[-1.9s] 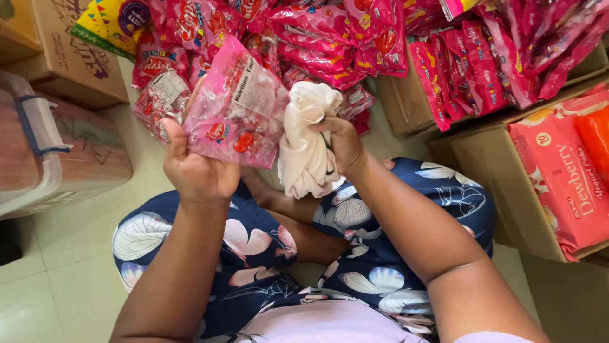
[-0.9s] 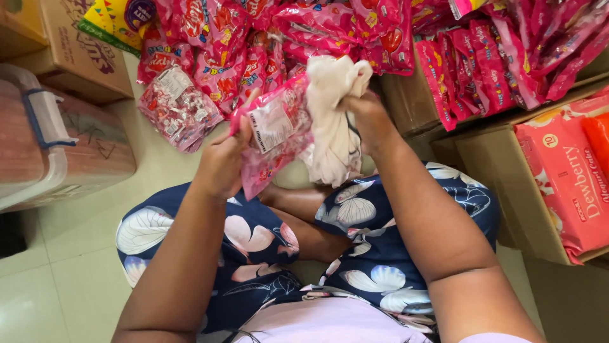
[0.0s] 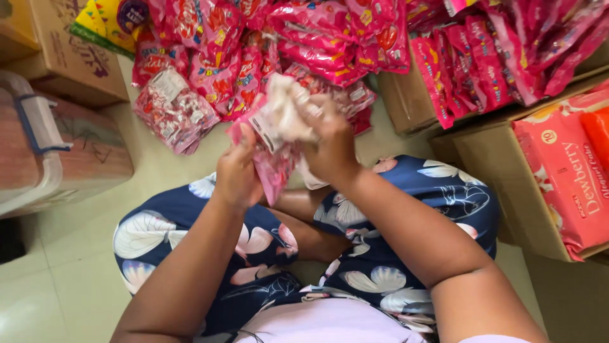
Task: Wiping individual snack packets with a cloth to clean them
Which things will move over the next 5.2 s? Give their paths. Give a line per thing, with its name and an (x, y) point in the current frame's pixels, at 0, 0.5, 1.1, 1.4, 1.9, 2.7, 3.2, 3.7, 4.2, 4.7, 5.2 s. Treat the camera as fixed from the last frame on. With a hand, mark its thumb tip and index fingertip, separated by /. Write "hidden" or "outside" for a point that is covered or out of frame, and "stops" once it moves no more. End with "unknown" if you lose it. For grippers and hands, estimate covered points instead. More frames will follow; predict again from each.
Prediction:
pink Lipps Pop Stix packet: (268, 145) (277, 146) (269, 142) (262, 123) (311, 129) (312, 136) (295, 140) (290, 125) (283, 144) (287, 145) (277, 160)
cream wiping cloth: (290, 114) (308, 103) (306, 109) (310, 143) (306, 191) (308, 85) (356, 95) (283, 129) (306, 93) (303, 100) (282, 126)
left hand: (243, 128)/(265, 118) (252, 124)/(270, 121) (237, 122)/(265, 121) (235, 126)/(256, 125) (302, 161)/(295, 116) (276, 121)/(273, 108) (279, 128)/(274, 118) (276, 137)/(277, 125) (288, 133)/(280, 138) (267, 133)/(264, 126) (245, 124)/(255, 129)
right hand: (294, 128)/(291, 109) (308, 115)/(305, 96) (305, 124)/(301, 106) (314, 125)/(311, 115) (308, 126)/(300, 116) (323, 105)/(321, 94) (364, 79)/(375, 61) (299, 143)/(276, 125) (316, 113)/(310, 87) (308, 119)/(303, 97) (273, 155)/(273, 124)

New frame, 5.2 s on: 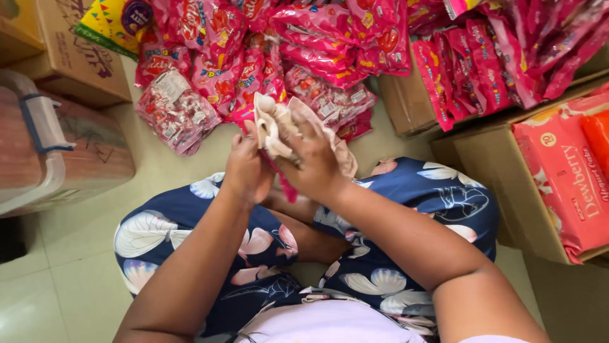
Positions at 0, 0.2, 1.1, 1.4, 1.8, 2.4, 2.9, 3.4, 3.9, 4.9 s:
pink Lipps Pop Stix packet: (276, 162) (268, 110) (247, 106) (252, 115) (259, 123) (232, 112) (223, 104) (203, 103) (218, 102) (220, 99)
cream wiping cloth: (281, 129) (280, 138) (278, 135) (306, 103) (298, 104) (279, 131) (273, 156) (288, 121) (301, 114) (276, 156)
left hand: (244, 127)/(254, 131) (228, 124)/(264, 120) (245, 125)/(252, 115) (239, 124)/(240, 113) (253, 124)/(253, 116) (206, 113)/(241, 104) (177, 113)/(211, 104) (158, 108)/(187, 89) (186, 106)/(218, 89) (188, 105)/(217, 88)
right hand: (272, 157)/(272, 127) (271, 171)/(265, 150) (281, 156)/(266, 130) (307, 120)/(302, 99) (303, 124)/(292, 100) (278, 152)/(264, 132) (272, 175)/(253, 157) (287, 138)/(274, 116) (296, 125)/(287, 99) (265, 174)/(254, 148)

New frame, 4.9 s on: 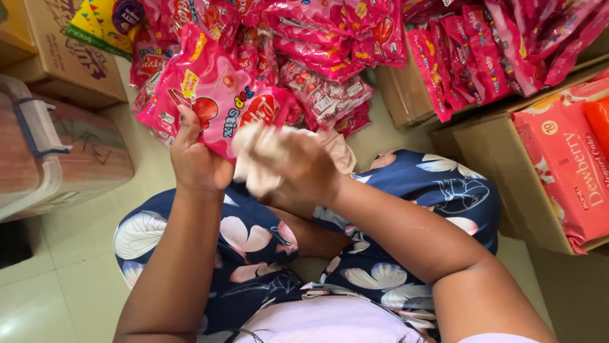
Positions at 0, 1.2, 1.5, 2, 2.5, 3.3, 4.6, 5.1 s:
pink Lipps Pop Stix packet: (213, 97) (235, 97) (256, 124) (268, 126) (268, 150) (282, 140) (271, 146) (267, 150)
cream wiping cloth: (271, 154) (317, 121) (329, 117) (329, 114) (278, 126) (315, 117) (303, 95) (274, 131)
left hand: (179, 104)/(209, 86) (178, 120)/(210, 79) (185, 124)/(216, 88) (229, 100)/(247, 100) (251, 129)/(267, 126) (270, 145)/(275, 129) (246, 128)/(261, 128) (237, 124)/(258, 120)
right hand: (260, 172)/(248, 147) (315, 114)/(313, 91) (323, 112)/(322, 87) (328, 104)/(330, 84) (277, 138)/(266, 112) (310, 103)/(310, 77) (297, 115)/(295, 90) (276, 149)/(262, 126)

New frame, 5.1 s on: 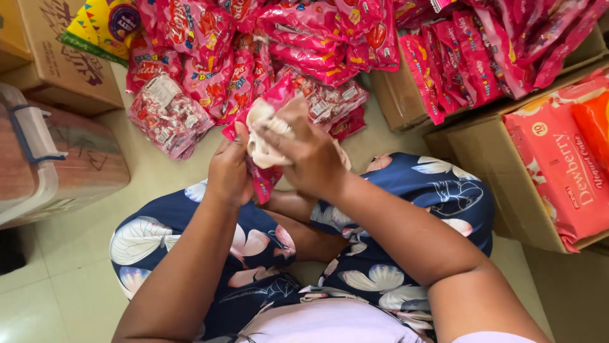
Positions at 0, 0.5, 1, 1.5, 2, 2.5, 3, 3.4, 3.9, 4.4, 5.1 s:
pink Lipps Pop Stix packet: (265, 152) (266, 131) (251, 105) (251, 115) (241, 108) (241, 113) (250, 121) (252, 112) (252, 125) (237, 110) (246, 115)
cream wiping cloth: (272, 133) (312, 128) (267, 141) (298, 107) (270, 143) (290, 112) (297, 111) (269, 137) (277, 120) (298, 110) (305, 131)
left hand: (235, 127)/(256, 123) (225, 120)/(255, 111) (211, 128)/(244, 116) (243, 135)/(251, 120) (217, 128)/(246, 114) (202, 122)/(234, 101) (215, 123)/(247, 104) (230, 131)/(259, 125) (227, 121)/(260, 110) (190, 122)/(216, 97) (200, 119)/(230, 98)
right hand: (274, 151)/(261, 129) (312, 102)/(314, 78) (252, 177)/(249, 145) (296, 127)/(292, 100) (264, 167)/(255, 142) (286, 131)/(284, 105) (291, 123)/(289, 102) (257, 163)/(253, 136) (278, 144)/(275, 115) (294, 126)/(294, 110) (300, 115)/(299, 107)

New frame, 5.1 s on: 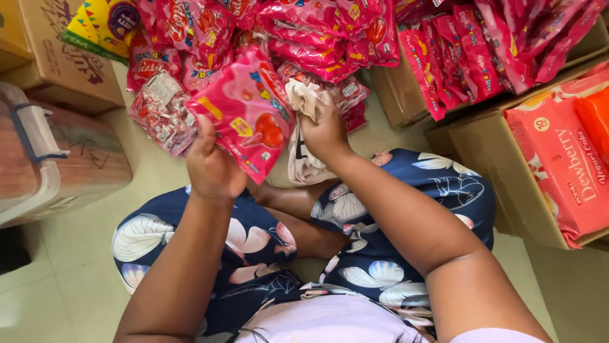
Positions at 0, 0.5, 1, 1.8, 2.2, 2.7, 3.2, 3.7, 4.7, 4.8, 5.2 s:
pink Lipps Pop Stix packet: (245, 112) (256, 110) (248, 113) (256, 113) (285, 141) (226, 100) (239, 97) (264, 116) (259, 125) (255, 124) (250, 121)
cream wiping cloth: (304, 129) (277, 134) (287, 151) (278, 154) (327, 127) (319, 120) (309, 124) (321, 119) (333, 108) (337, 107) (340, 101)
left hand: (198, 117)/(228, 95) (233, 121)/(262, 123) (204, 103)/(250, 111) (221, 118)/(261, 117) (248, 128)/(266, 125) (173, 109)/(205, 82) (190, 116)/(221, 91) (196, 115)/(241, 84) (238, 112)/(245, 107) (234, 112)/(241, 107) (228, 109)/(235, 103)
right hand: (299, 112)/(299, 104) (267, 156)/(255, 131) (256, 183)/(244, 156) (259, 179)/(251, 150) (317, 95)/(319, 89) (318, 95)/(324, 89) (316, 110)/(299, 101) (321, 107)/(315, 88) (347, 83)/(346, 63) (354, 79)/(353, 59) (362, 68)/(361, 54)

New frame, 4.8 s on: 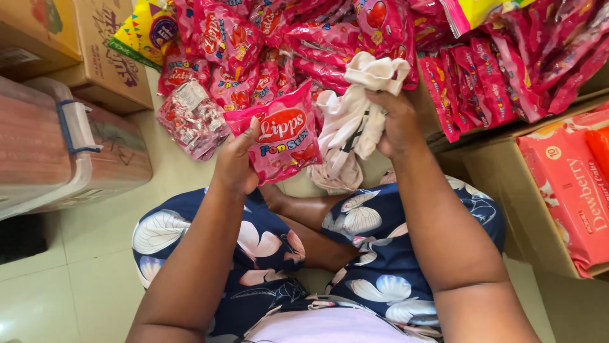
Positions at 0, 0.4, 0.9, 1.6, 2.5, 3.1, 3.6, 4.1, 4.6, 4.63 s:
pink Lipps Pop Stix packet: (276, 133) (271, 130) (272, 131) (296, 159) (290, 140) (281, 137) (279, 135) (283, 139) (289, 144) (288, 145)
cream wiping cloth: (354, 122) (357, 116) (357, 117) (311, 116) (339, 159) (322, 183) stops
left hand: (257, 121)/(263, 117) (252, 118)/(258, 113) (251, 119)/(257, 113) (287, 138)/(289, 127) (262, 123)/(272, 120) (246, 120)/(257, 118) (244, 117)/(254, 114) (250, 121)/(256, 113) (243, 112)/(240, 90) (244, 113)/(240, 91)
right hand: (371, 97)/(370, 78) (379, 87)/(379, 74) (377, 84)/(378, 74) (309, 134)/(313, 120) (328, 115)/(336, 103) (323, 124)/(309, 119) (316, 126)/(303, 122) (297, 167)/(299, 141) (314, 165)/(314, 141) (313, 164)/(315, 141)

